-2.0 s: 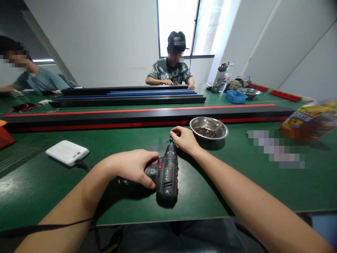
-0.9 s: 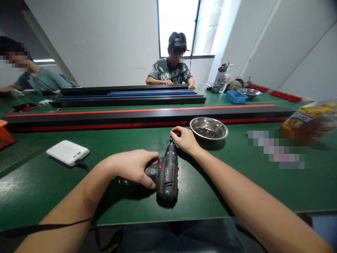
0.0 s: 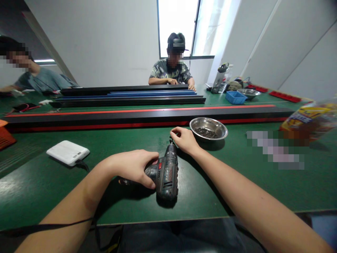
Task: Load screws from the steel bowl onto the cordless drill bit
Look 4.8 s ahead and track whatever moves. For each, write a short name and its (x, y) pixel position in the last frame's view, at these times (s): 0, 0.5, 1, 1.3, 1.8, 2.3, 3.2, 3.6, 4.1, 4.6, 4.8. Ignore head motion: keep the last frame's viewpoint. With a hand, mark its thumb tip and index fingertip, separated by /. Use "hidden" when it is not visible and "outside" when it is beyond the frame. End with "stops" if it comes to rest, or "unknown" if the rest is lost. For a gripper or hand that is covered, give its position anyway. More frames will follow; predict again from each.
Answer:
black cordless drill: (164, 175) (164, 175) (165, 157) (165, 155) (165, 154) (165, 154) (165, 159) (165, 162) (163, 162) (164, 160) (163, 159)
left hand: (153, 188)/(158, 168) (154, 189)/(156, 168) (157, 169)/(154, 158) (157, 164)/(154, 152) (157, 163)/(153, 153) (157, 163)/(153, 154) (157, 169)/(152, 157) (155, 173)/(151, 161) (154, 173)/(150, 161) (155, 171)/(151, 160) (154, 169)/(150, 158)
right hand: (171, 133)/(169, 135) (172, 132)/(171, 130) (172, 133)/(171, 128) (171, 133)/(169, 132) (171, 133)/(168, 134) (170, 132)/(168, 134) (184, 121)/(183, 121) (193, 122)/(201, 130) (191, 125)/(198, 134) (196, 122)/(200, 126) (197, 121)/(201, 123)

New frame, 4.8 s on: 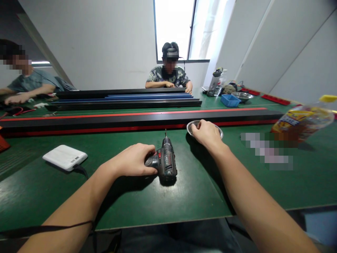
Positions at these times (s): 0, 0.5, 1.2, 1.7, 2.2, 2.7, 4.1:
left hand: (156, 171)/(152, 161) (155, 169)/(151, 158) (156, 170)/(153, 160) (158, 173)/(154, 162) (158, 173)/(154, 162) (158, 172)/(154, 162) (142, 141)/(141, 142)
right hand: (195, 125)/(198, 127) (192, 125)/(196, 127) (194, 125)/(199, 127) (194, 128)/(198, 129) (191, 123)/(195, 124) (183, 122)/(182, 125) (172, 139)/(171, 143)

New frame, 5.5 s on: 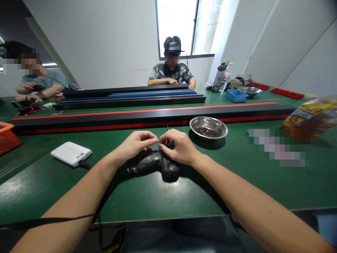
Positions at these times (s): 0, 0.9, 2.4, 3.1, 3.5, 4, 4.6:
black cordless drill: (164, 162) (164, 162) (164, 162) (164, 162) (164, 162) (166, 158) (161, 169)
small black screw: (158, 142) (158, 141) (160, 139) (160, 139) (160, 138) (170, 128) (174, 131)
left hand: (160, 140)/(157, 143) (159, 140)/(158, 143) (160, 141)/(160, 140) (159, 142)/(161, 140) (159, 141)/(161, 140) (158, 173)/(160, 155) (148, 184)/(156, 163)
right hand: (161, 146)/(161, 145) (161, 144)/(160, 144) (162, 142)/(162, 142) (161, 140)/(161, 141) (161, 139)/(160, 140) (170, 130)/(169, 131) (174, 132)/(172, 134)

